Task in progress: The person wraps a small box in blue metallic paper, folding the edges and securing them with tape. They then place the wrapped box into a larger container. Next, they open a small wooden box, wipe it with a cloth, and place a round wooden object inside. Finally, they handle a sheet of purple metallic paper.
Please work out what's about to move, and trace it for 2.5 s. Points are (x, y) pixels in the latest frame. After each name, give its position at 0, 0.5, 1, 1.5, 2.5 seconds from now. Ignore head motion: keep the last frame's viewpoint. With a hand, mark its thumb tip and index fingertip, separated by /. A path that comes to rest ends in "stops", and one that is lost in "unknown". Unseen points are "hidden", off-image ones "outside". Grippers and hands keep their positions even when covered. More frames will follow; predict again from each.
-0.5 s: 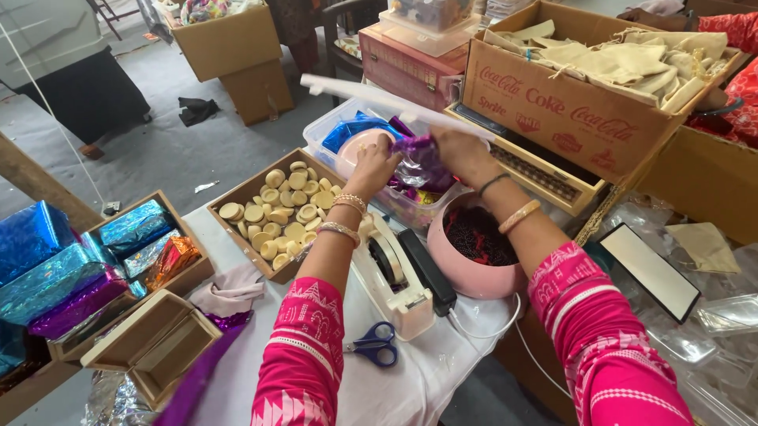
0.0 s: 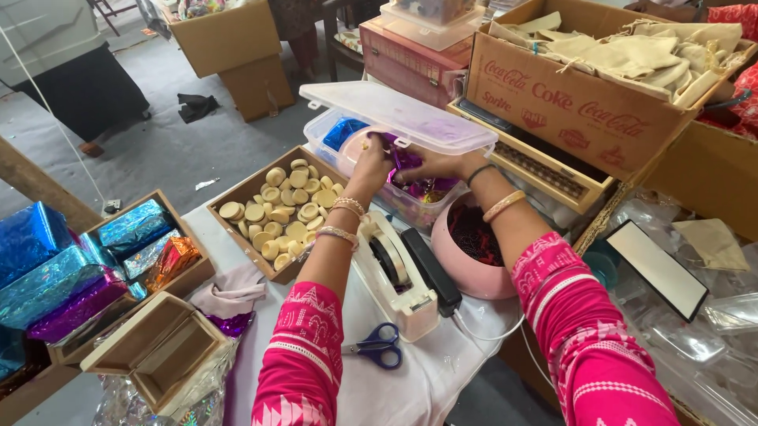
left hand: (389, 160)/(376, 135) (407, 188)/(392, 184) (405, 167)/(398, 164) (391, 160)/(390, 146) (430, 193)/(411, 190)
right hand: (398, 174)/(397, 149) (422, 153)/(416, 141) (413, 181)/(403, 157) (403, 167)/(404, 148) (419, 150)/(414, 143)

